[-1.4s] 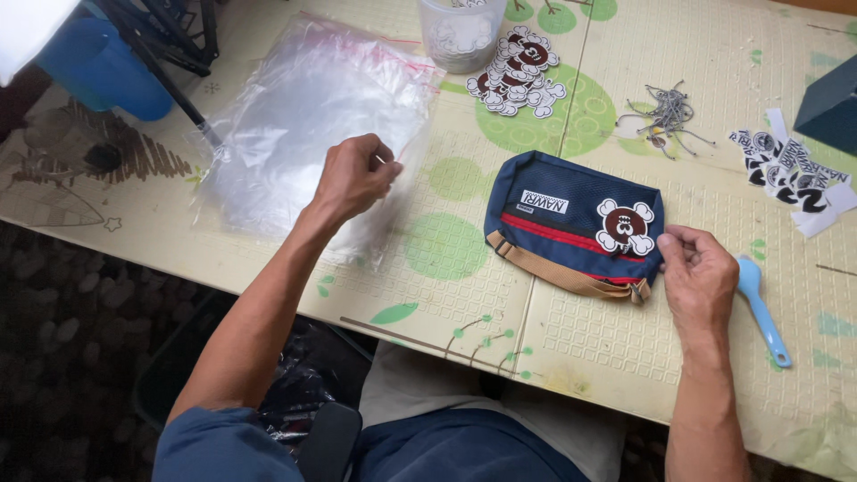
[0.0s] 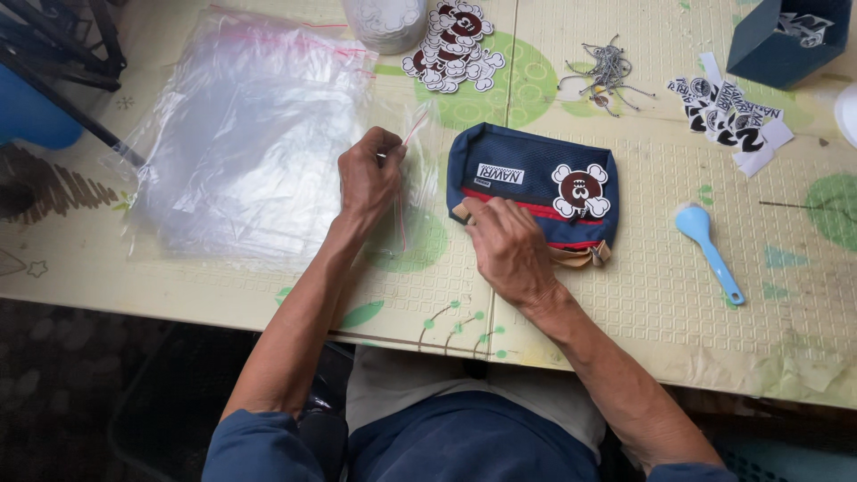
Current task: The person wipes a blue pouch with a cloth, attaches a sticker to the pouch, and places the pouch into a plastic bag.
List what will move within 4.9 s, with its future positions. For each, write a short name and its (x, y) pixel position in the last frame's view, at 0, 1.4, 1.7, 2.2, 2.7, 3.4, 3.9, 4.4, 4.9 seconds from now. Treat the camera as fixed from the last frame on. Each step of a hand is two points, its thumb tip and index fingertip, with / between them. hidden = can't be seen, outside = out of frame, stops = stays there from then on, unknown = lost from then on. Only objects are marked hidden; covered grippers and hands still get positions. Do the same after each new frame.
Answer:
navy blue pouch with skull sticker: (532, 191) (509, 203) (433, 190) (332, 169) (337, 171) (439, 173) (483, 187) (465, 175) (465, 176)
clear plastic zip bag: (311, 174) (335, 183) (333, 184) (336, 183) (334, 187) (454, 181) (495, 199) (488, 186) (492, 190)
left hand: (401, 149)/(400, 144) (444, 163)/(442, 160) (439, 154)/(437, 153) (383, 138)/(375, 130) (230, 154)/(213, 151) (357, 168)/(347, 168) (387, 193)/(388, 198) (407, 194)/(392, 216) (406, 193)/(384, 218)
right hand: (467, 226)/(463, 204) (591, 220)/(587, 209) (522, 208)/(513, 203) (412, 189)/(424, 185) (437, 149)/(444, 150) (589, 140)/(590, 144) (582, 200)/(586, 199) (571, 177)/(566, 166) (582, 257)/(616, 216)

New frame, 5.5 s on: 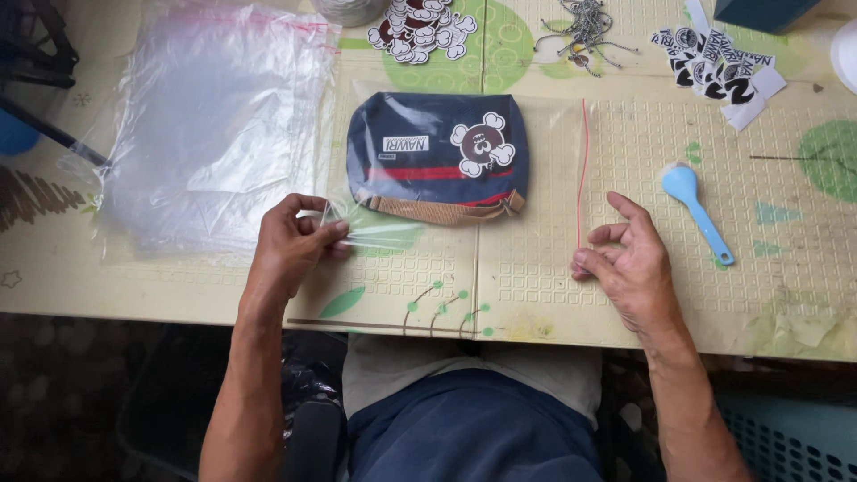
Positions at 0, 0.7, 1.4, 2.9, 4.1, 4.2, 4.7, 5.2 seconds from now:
left hand: (344, 223)/(326, 209) (455, 162)/(440, 105) (562, 111)/(575, 82) (566, 102)/(573, 94) (575, 99)/(582, 94) (576, 100)/(581, 93) (566, 98)/(576, 93) (568, 99)/(572, 96)
right hand: (578, 253)/(614, 197) (453, 183)/(482, 129) (596, 95)/(599, 80) (573, 112)/(593, 102) (583, 158)/(592, 147) (580, 160)/(593, 150) (583, 175)/(597, 165) (583, 194)/(601, 185)

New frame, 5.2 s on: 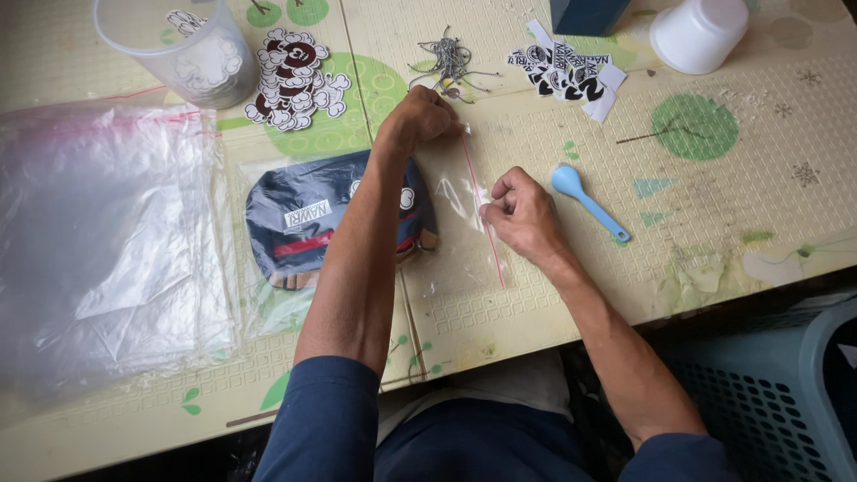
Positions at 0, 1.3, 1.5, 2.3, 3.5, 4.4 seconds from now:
right hand: (485, 212)/(498, 201) (497, 256)/(513, 248) (498, 257)/(512, 250) (471, 132)/(484, 129) (496, 245)/(505, 237) (510, 282)/(510, 263)

